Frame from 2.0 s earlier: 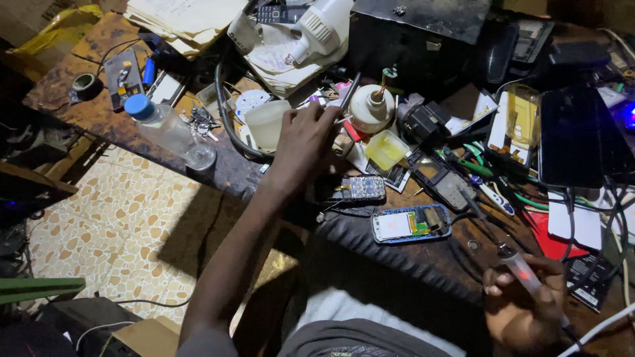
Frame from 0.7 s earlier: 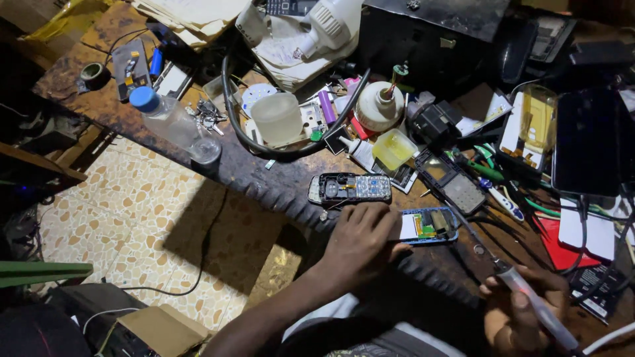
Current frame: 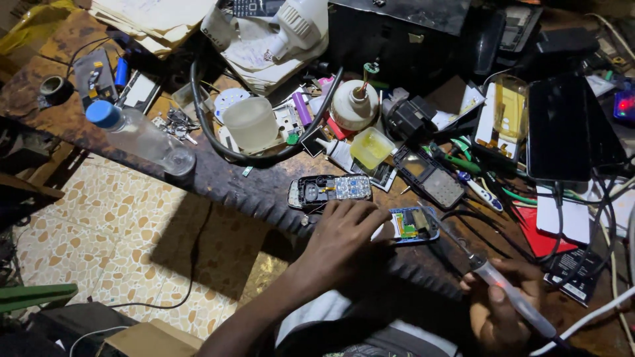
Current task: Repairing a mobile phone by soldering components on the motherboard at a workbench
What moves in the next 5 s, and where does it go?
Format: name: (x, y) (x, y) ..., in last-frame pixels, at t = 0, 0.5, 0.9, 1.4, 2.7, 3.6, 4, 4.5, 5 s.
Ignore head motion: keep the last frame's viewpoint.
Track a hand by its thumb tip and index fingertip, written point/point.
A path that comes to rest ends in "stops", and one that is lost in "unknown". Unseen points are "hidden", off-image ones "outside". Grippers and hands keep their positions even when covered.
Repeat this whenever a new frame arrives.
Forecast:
soldering iron with translucent handle: (486, 271) (467, 292) (467, 293) (466, 291) (466, 290) (458, 288) stops
opened blue phone with white display: (400, 226) (402, 221) (401, 217) stops
left hand: (390, 240)/(388, 216) (391, 233)/(387, 207) (389, 229)/(383, 204) (393, 226)/(386, 202) (394, 228)/(389, 204) (403, 228)/(393, 204) (400, 226)/(392, 204) (400, 225)/(392, 204) (392, 220)/(391, 202)
right hand: (494, 291)/(500, 265) (466, 303)/(483, 288) (472, 302)/(483, 291) (470, 298)/(481, 288) (470, 297)/(480, 287) (455, 299)/(469, 284) stops

